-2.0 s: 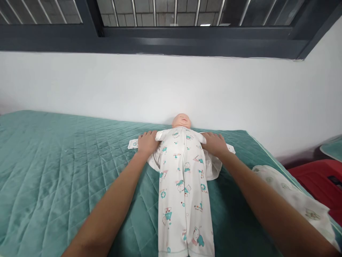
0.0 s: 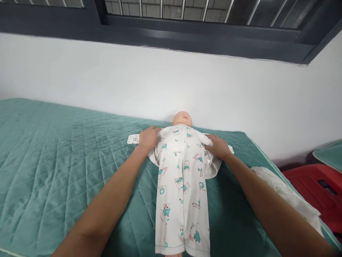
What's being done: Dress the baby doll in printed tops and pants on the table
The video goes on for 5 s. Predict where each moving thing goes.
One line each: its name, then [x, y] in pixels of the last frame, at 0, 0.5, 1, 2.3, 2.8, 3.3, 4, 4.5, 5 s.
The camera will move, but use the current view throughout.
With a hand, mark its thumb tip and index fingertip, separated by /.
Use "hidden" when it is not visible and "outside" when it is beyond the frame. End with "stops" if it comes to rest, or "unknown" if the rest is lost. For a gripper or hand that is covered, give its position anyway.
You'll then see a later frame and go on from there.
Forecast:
baby doll with white body: [182, 126] [182, 126] [183, 126] [193, 128] [189, 129] [188, 127] [186, 127] [184, 128] [181, 128]
white top with teal print: [212, 164] [212, 165] [155, 155] [162, 154] [159, 157] [157, 155] [210, 164] [211, 162] [209, 160]
left hand: [155, 134]/[162, 130] [156, 141]/[159, 132] [159, 139]/[159, 131] [154, 142]/[152, 137] [158, 136]/[159, 130] [155, 134]/[155, 132] [160, 137]/[164, 129] [208, 143]/[207, 141] [201, 143]/[202, 140]
right hand: [207, 145]/[204, 136] [206, 146]/[202, 135] [171, 134]/[167, 127] [175, 129]/[172, 128] [164, 133]/[164, 131] [204, 135]/[202, 130] [209, 137]/[207, 135] [210, 139]/[208, 138] [213, 138]/[212, 138]

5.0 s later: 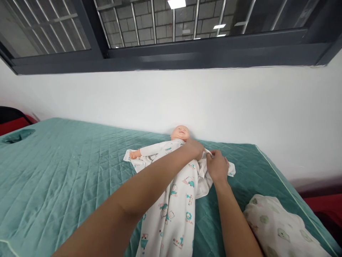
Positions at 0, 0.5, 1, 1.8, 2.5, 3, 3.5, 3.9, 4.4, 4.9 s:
baby doll with white body: [178, 141] [175, 141] [171, 139] [164, 135] [170, 141] [169, 147] stops
white pants with teal print: [172, 206] [172, 206] [172, 206] [172, 206] [172, 206] [160, 197] [158, 201] [155, 214] [156, 227] [158, 228]
white top with teal print: [204, 180] [203, 179] [202, 173] [199, 170] [199, 170] [197, 170] [190, 188] stops
left hand: [196, 159]/[198, 156] [197, 162]/[200, 161] [193, 155]/[194, 153] [185, 149]/[188, 147] [195, 157]/[197, 153] [158, 143]/[162, 142] [164, 147]/[162, 147] [167, 149]/[165, 150] [163, 163]/[161, 167] [151, 175]/[148, 172]
right hand: [210, 154]/[210, 153] [210, 153]/[210, 153] [213, 153]/[213, 152] [214, 152]/[216, 151] [213, 153]/[214, 151] [208, 151]/[206, 148] [178, 153]/[180, 145] [167, 165]/[174, 146] [166, 170]/[172, 163] [173, 175]/[180, 176]

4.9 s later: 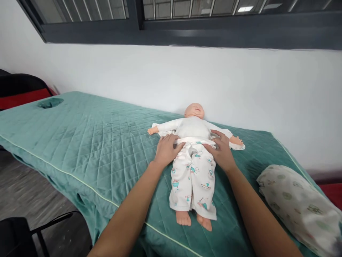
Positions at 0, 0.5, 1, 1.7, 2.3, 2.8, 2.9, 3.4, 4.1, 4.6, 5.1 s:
white pants with teal print: [193, 177] [193, 178] [192, 179] [194, 171] [193, 177] [191, 177] [191, 177] [192, 179] [191, 181] [193, 174] [194, 169]
left hand: [182, 142]/[179, 140] [179, 144]/[179, 141] [178, 143]/[181, 140] [183, 137]/[185, 135] [183, 156]/[182, 158] [179, 151]/[180, 151] [179, 150]/[180, 150] [180, 166]/[179, 166] [182, 160]/[178, 161] [187, 152]/[183, 153] [188, 146]/[184, 147]
right hand: [204, 143]/[208, 146] [209, 158]/[213, 162] [207, 156]/[217, 166] [207, 152]/[212, 156] [208, 153]/[210, 155] [202, 165]/[209, 173] [202, 163]/[208, 170] [205, 165]/[206, 163] [201, 173]/[210, 182] [204, 162]/[208, 168] [203, 158]/[206, 162]

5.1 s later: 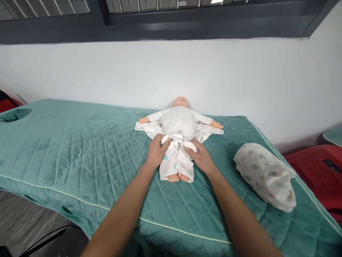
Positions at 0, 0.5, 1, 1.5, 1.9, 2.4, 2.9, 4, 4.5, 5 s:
white pants with teal print: [177, 158] [179, 160] [177, 163] [178, 164] [179, 166] [176, 180] [171, 204] [171, 219] [102, 131] [130, 135]
left hand: [169, 138]/[167, 140] [170, 153]/[160, 162] [168, 149]/[163, 152] [174, 179]/[167, 161] [177, 185]/[170, 161] [165, 190]/[164, 173] [135, 246]/[154, 220] [101, 183]/[107, 158] unknown
right hand: [184, 147]/[187, 150] [186, 148]/[187, 149] [185, 160]/[188, 164] [187, 156]/[189, 158] [183, 177]/[186, 172] [182, 191]/[187, 184] [191, 232]/[194, 209] unknown

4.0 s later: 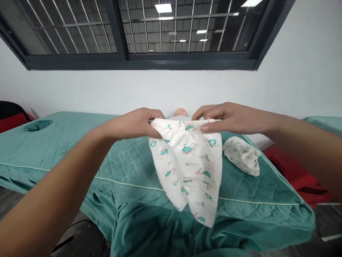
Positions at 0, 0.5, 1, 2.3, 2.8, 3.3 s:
baby doll with white body: [181, 116] [181, 116] [181, 116] [161, 121] [129, 118] [131, 119]
white pants with teal print: [188, 163] [159, 120] [154, 131] [165, 157] stops
left hand: [166, 136]/[162, 131] [151, 84]/[142, 92] [154, 112]/[154, 109] [154, 117]/[159, 122] [129, 118]/[129, 127] [140, 132]/[140, 135]
right hand: [201, 129]/[208, 131] [176, 92]/[176, 99] [161, 113]/[157, 98] [165, 105]/[169, 111] unknown

